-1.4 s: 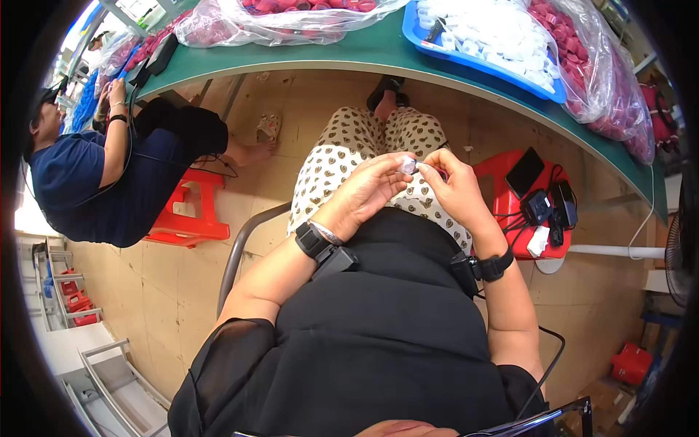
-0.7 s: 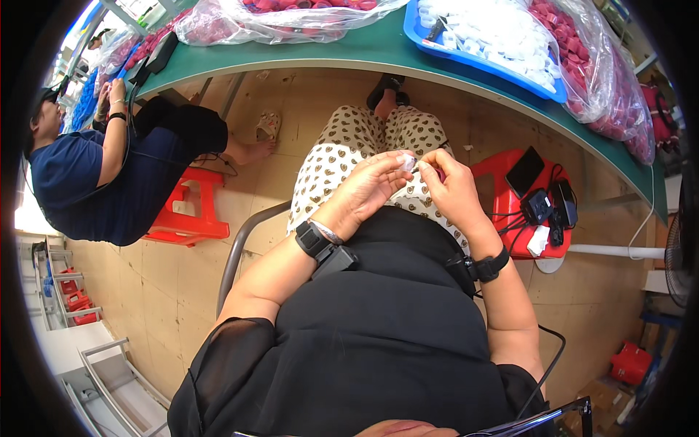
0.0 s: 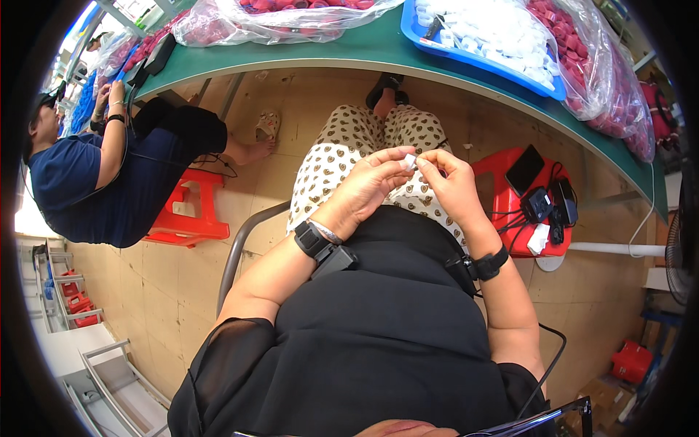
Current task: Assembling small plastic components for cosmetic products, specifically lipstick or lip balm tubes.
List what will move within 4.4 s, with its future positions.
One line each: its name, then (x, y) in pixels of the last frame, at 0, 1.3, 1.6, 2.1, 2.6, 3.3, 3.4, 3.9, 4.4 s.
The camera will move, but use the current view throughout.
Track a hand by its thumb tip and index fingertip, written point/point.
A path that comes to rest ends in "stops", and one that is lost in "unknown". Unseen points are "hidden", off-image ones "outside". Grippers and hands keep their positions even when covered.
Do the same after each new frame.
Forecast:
left hand: (404, 159)/(411, 152) (396, 151)/(403, 158) (409, 160)/(414, 158) (398, 154)/(410, 155) (399, 152)/(412, 159) (403, 156)/(412, 162) (406, 159)/(411, 160) (412, 166)/(413, 155) (414, 170)/(409, 146)
right hand: (421, 161)/(419, 161) (413, 173)/(415, 162) (414, 174)/(416, 162) (421, 166)/(423, 164) (422, 165)/(424, 166) (420, 167)/(423, 168) (420, 166)/(422, 165) (421, 168)/(424, 163) (412, 166)/(419, 160)

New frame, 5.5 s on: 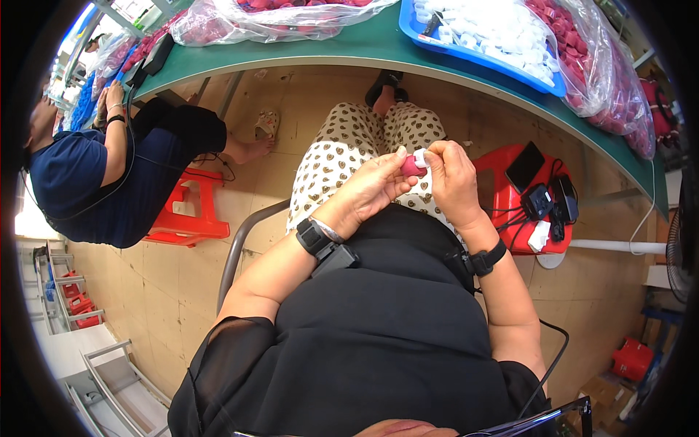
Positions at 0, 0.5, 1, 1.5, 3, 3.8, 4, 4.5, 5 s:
small white plastic insert: (421, 158) (420, 164) (415, 167) (412, 172) (414, 176) hidden hidden hidden (406, 166)
right hand: (428, 153)/(435, 153) (428, 162)/(426, 157) (420, 165)/(424, 163) (415, 168)/(424, 168) (416, 173)/(426, 173) (410, 169)/(421, 166) (410, 169)/(419, 166) (407, 170)/(414, 167) (401, 178)/(406, 160)

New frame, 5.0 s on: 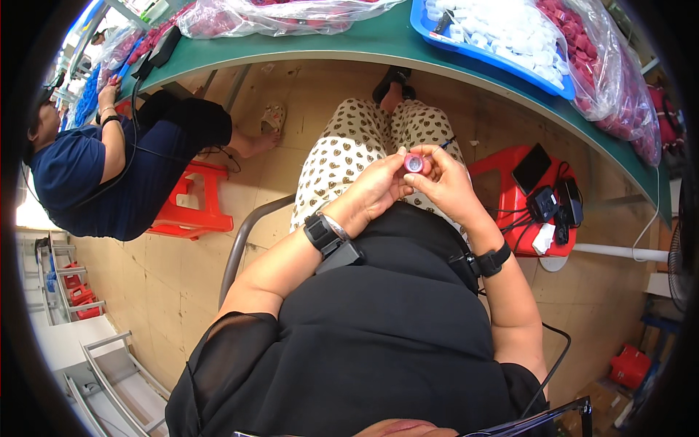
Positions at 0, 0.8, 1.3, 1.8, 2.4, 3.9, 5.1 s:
left hand: (404, 148)/(422, 163) (415, 166)/(422, 156) (412, 160)/(417, 154) (410, 159)/(417, 145) (413, 161)/(413, 151) outside unknown
right hand: (408, 175)/(413, 157) (418, 168)/(414, 156) (413, 171)/(416, 167) (414, 169)/(416, 167) (423, 161)/(422, 163) (452, 142)/(451, 137) (513, 112)/(501, 122)

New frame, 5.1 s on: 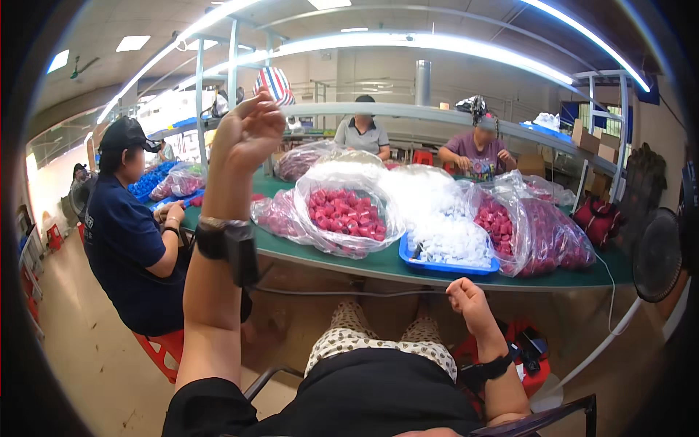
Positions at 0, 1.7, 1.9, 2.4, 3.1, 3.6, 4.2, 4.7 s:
left hand: (258, 97)/(263, 90) (301, 179)/(309, 178) (298, 176)/(310, 174) (344, 172)/(331, 135) (473, 282)/(464, 218) (476, 247)/(453, 202) (443, 237)/(436, 214) (433, 249)/(432, 235)
right hand: (452, 286)/(448, 295) (463, 337)/(463, 330) (455, 350)/(449, 340) (486, 260)/(501, 239) (466, 305)/(476, 270) (466, 239)/(432, 229) (462, 235)/(432, 220) (416, 275)/(420, 248)

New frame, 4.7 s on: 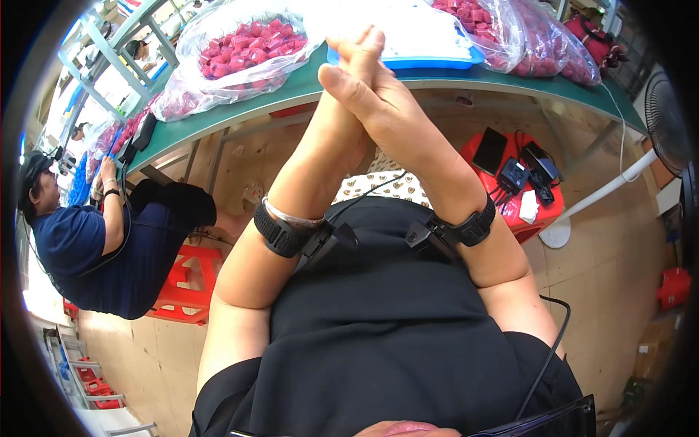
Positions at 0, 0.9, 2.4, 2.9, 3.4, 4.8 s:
white paper tissue: (529, 206) hidden (337, 199) hidden hidden (631, 335)
left hand: (354, 26)/(354, 12) (386, 63)/(372, 45) outside (84, 272)/(111, 291) (66, 275)/(98, 299) unknown
right hand: (326, 75)/(341, 39) (500, 38)/(469, 41) (365, 187)/(346, 167) (265, 378)/(262, 360) (276, 416)/(273, 397) (487, 411)/(469, 402)

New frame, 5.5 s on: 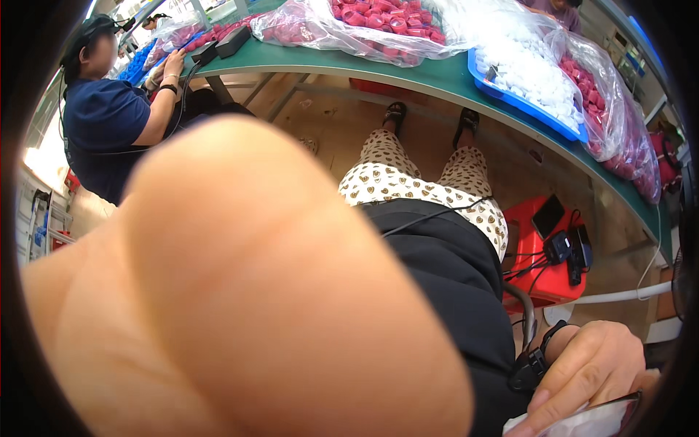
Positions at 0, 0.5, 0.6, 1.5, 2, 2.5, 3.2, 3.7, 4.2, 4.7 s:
white paper tissue: (584, 421) outside outside (512, 166) outside outside outside outside outside outside

